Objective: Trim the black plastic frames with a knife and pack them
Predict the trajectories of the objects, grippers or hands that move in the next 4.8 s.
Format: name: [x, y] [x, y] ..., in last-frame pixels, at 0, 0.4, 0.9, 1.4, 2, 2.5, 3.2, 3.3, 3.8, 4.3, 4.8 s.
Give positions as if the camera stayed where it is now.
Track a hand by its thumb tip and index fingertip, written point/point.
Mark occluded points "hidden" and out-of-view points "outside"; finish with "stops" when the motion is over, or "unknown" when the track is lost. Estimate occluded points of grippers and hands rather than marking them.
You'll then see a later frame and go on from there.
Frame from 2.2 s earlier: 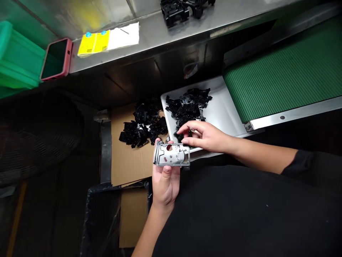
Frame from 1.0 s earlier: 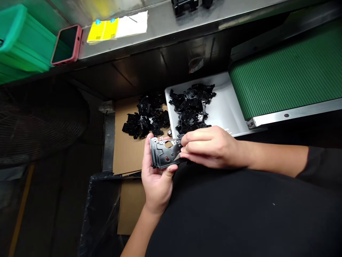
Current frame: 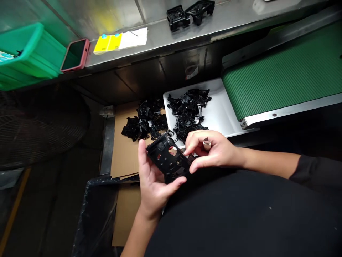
small metal utility knife: [206, 143] [211, 138] [220, 152] [212, 136] [205, 137] [198, 147] [157, 159] [150, 160] [133, 170] [124, 178] [118, 184]
black plastic frame: [168, 157] [180, 168] [177, 158] [183, 147] [178, 147] [161, 154] [121, 169] [113, 171] [95, 181] [88, 188] [77, 196]
left hand: [187, 179]/[143, 141] [195, 201]/[161, 147] [188, 187]/[150, 141] [172, 147]/[180, 142] [167, 147]/[177, 146] [174, 178]/[141, 141] [132, 199]/[109, 172] [121, 199]/[103, 177] [103, 208]/[83, 174] [93, 217]/[75, 169] [94, 223]/[62, 177]
right hand: [190, 178]/[189, 158] [195, 166]/[179, 140] [202, 178]/[191, 157] [191, 151]/[191, 144] [185, 149]/[185, 145] [179, 164]/[173, 154] [142, 178]/[133, 165] [134, 180]/[127, 166] [117, 189]/[111, 175] [106, 200]/[102, 183] [100, 205]/[94, 192]

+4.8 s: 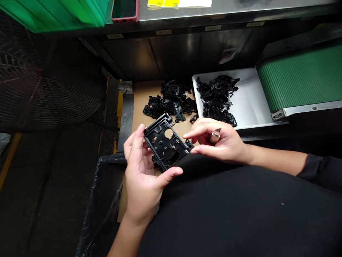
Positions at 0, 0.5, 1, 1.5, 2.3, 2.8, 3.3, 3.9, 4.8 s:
small metal utility knife: [215, 136] [209, 138] [195, 139] [176, 147] [157, 173] [169, 168] [167, 163] [205, 136] [235, 103]
black plastic frame: [166, 144] [155, 147] [144, 150] [127, 160] [133, 178] hidden hidden hidden hidden
black plastic frame: hidden hidden hidden [152, 109] [152, 109] [152, 109] [152, 109] [147, 109] [201, 126]
left hand: [186, 172]/[143, 125] [179, 175]/[125, 134] [169, 174]/[111, 139] [153, 178]/[92, 153] [132, 174]/[132, 175] [138, 159]/[137, 158] [127, 162]/[123, 164] [152, 103]/[149, 102] [207, 113]/[204, 113]
right hand: [190, 155]/[184, 142] [184, 158]/[179, 145] [171, 160]/[167, 147] [153, 168]/[149, 157] [151, 180]/[152, 180] [167, 176]/[163, 175] [160, 166]/[161, 169] [194, 140]/[193, 143] [222, 109]/[218, 108]

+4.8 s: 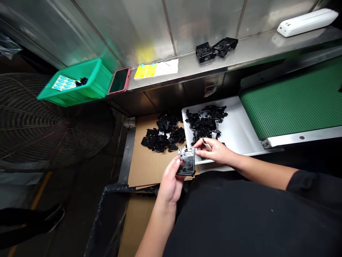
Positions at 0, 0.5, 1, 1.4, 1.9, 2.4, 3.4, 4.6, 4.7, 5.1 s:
small metal utility knife: [207, 145] [213, 157] [194, 163] [177, 168] [179, 173] [195, 172] [228, 148] [235, 154] [234, 155] [238, 163]
black plastic frame: [186, 161] [186, 153] [178, 156] [170, 160] [171, 165] [181, 162] [198, 169] [197, 160] stops
left hand: [179, 159]/[181, 155] [162, 165]/[168, 147] [171, 167]/[158, 146] [173, 174]/[152, 148] [177, 180]/[155, 152] [191, 177]/[171, 147] [217, 197]/[186, 149] [205, 165]/[200, 150] [205, 166]/[199, 150] [213, 183]/[185, 152]
right hand: [194, 153]/[193, 150] [198, 165]/[199, 158] [196, 154]/[188, 163] [181, 170]/[184, 169] [184, 175]/[188, 176] [201, 176]/[203, 177] [218, 166]/[210, 147] [216, 167]/[218, 159] [216, 168]/[218, 160] [220, 180]/[218, 170]

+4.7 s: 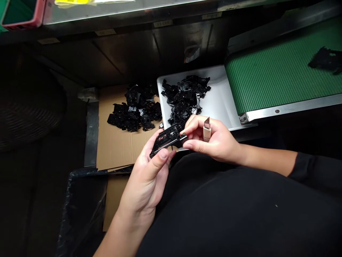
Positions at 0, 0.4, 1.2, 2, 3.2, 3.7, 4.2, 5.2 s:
small metal utility knife: [207, 129] [210, 140] [173, 185] [83, 220] [66, 225] [119, 196] [128, 189] [129, 189]
black plastic frame: [168, 140] [169, 142] [132, 189] [43, 226] [69, 212] [112, 184] [117, 174] [119, 173]
left hand: [168, 145]/[166, 126] [179, 164]/[145, 129] [151, 236]/[92, 206] outside [60, 226]/[67, 209] [110, 182]/[108, 182] [123, 170]/[116, 170] [134, 174]/[133, 171]
right hand: [182, 147]/[187, 137] [187, 161]/[186, 149] [158, 204]/[145, 194] [59, 253]/[44, 241] [61, 233]/[51, 234] [116, 203]/[118, 205] [128, 195]/[129, 197] [129, 194]/[132, 196]

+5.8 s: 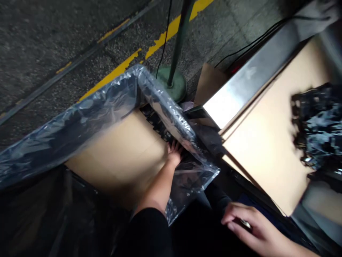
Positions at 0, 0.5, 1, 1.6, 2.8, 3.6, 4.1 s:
small metal utility knife: [244, 223] outside outside outside hidden hidden hidden
black plastic frame: [321, 170] [321, 170] [321, 170] outside outside hidden hidden
right hand: [228, 222]/[224, 227] outside outside outside unknown

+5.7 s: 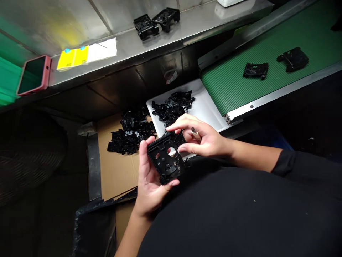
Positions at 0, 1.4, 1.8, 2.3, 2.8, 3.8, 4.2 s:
small metal utility knife: [196, 133] [208, 140] [211, 149] [204, 134] [203, 131] [211, 140] [211, 144]
black plastic frame: [167, 158] [173, 148] [170, 155] [175, 146] [175, 144] [174, 148] [172, 151]
left hand: [176, 177]/[143, 143] [177, 159]/[158, 134] [183, 175]/[141, 149] [165, 151]/[165, 138] [165, 150]/[165, 139] [187, 169]/[158, 144] [187, 173]/[173, 161]
right hand: [179, 149]/[167, 131] [186, 158]/[185, 147] [195, 164]/[187, 157] [186, 153]/[188, 144] [187, 152]/[188, 142] [195, 159]/[189, 146] [194, 161]/[187, 149]

